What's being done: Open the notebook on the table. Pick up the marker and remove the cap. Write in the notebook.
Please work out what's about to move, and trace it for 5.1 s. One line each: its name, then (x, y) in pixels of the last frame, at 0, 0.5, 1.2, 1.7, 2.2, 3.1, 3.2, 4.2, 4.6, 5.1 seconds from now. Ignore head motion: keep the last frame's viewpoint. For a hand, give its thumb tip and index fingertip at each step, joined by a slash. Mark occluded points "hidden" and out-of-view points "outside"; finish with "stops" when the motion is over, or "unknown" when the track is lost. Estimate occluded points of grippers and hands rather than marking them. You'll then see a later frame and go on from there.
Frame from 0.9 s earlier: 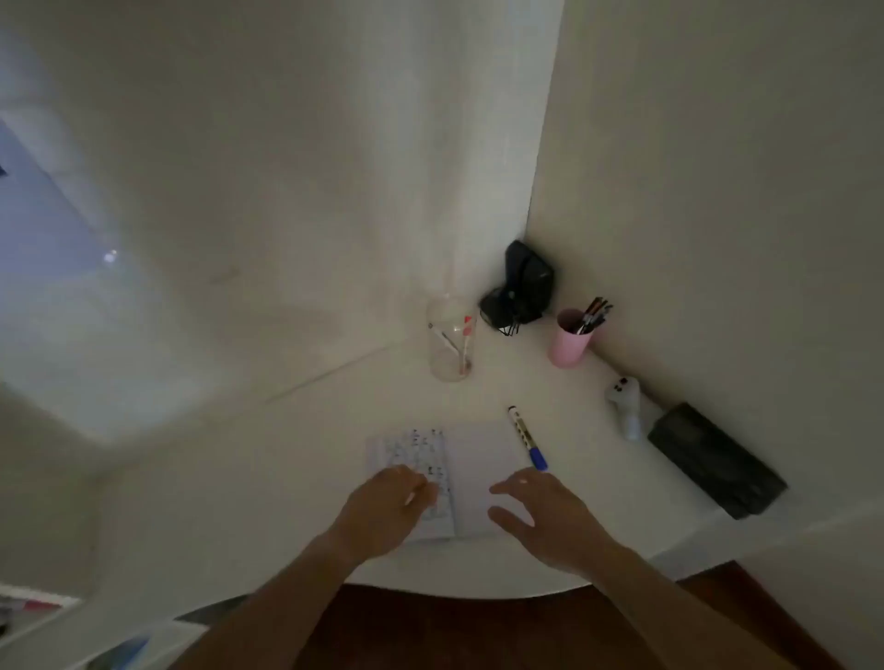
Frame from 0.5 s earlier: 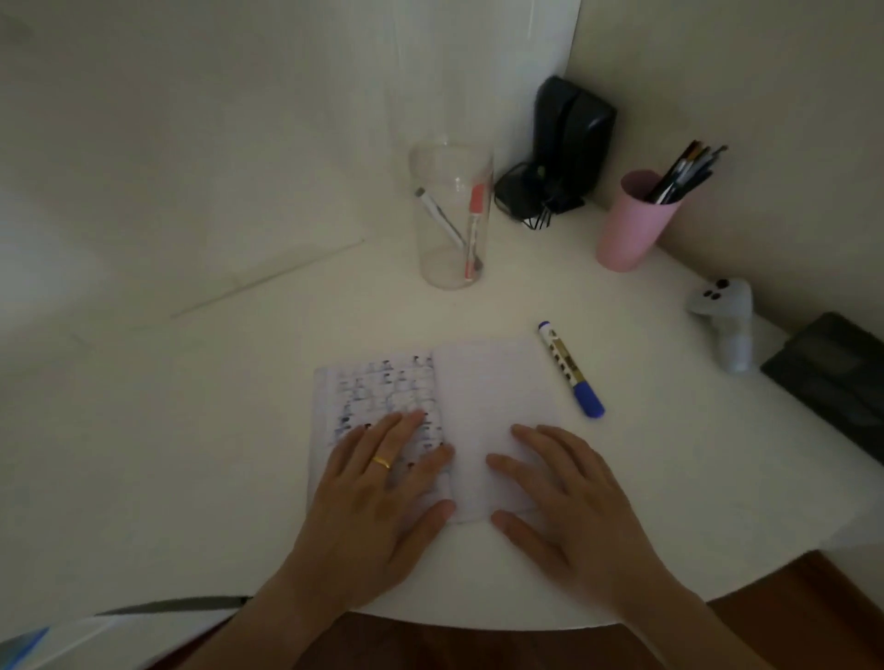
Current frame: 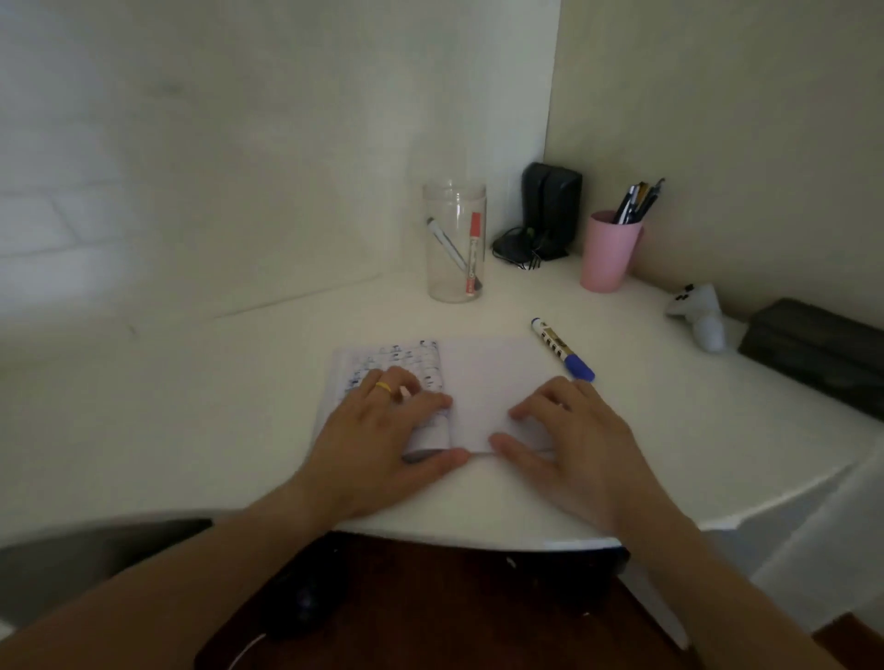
white marker with blue end: (558, 345) (558, 345) (546, 333) (472, 282) (493, 294) (529, 296) (530, 300) (490, 320) stops
blue marker cap: (580, 369) (580, 369) (513, 343) (466, 324) (441, 323) (406, 295) (413, 305) (418, 312) stops
left hand: (465, 454)/(447, 404) (447, 457)/(441, 413) (461, 362)/(460, 345) (459, 360)/(451, 337) (447, 321)/(440, 322) (410, 296)/(410, 314) (437, 323)/(420, 318) (446, 363)/(423, 329) stops
right hand: (499, 436)/(513, 419) (512, 444)/(504, 397) (540, 355)/(531, 328) (457, 302)/(457, 279) (465, 293)/(458, 308) (501, 286)/(495, 292) (494, 298)/(492, 298) (452, 325)/(450, 327) stops

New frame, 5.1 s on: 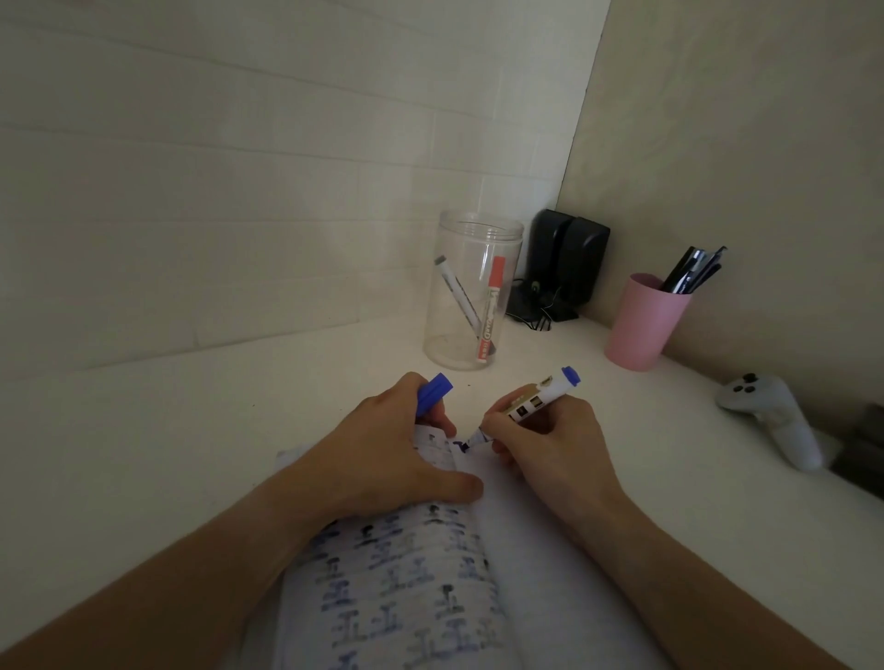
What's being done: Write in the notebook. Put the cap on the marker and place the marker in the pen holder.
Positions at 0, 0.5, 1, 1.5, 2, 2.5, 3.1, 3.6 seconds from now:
white marker with blue end: (524, 409) (524, 407) (529, 406) (543, 383) (520, 386) (509, 392) (512, 394) (490, 401)
blue marker cap: (432, 392) (433, 392) (432, 394) (427, 381) (416, 371) (433, 371) (439, 372) (441, 367)
left hand: (487, 486)/(445, 422) (487, 486)/(447, 423) (488, 487)/(448, 423) (452, 388)/(437, 410) (422, 380)/(433, 359) (417, 369)/(442, 337) (424, 374)/(436, 358) (427, 372)/(438, 348)
right hand: (486, 421)/(489, 420) (487, 424)/(486, 423) (489, 421)/(495, 426) (529, 376)/(513, 359) (512, 385)/(508, 375) (495, 399)/(494, 380) (509, 398)/(495, 380) (500, 406)/(486, 396)

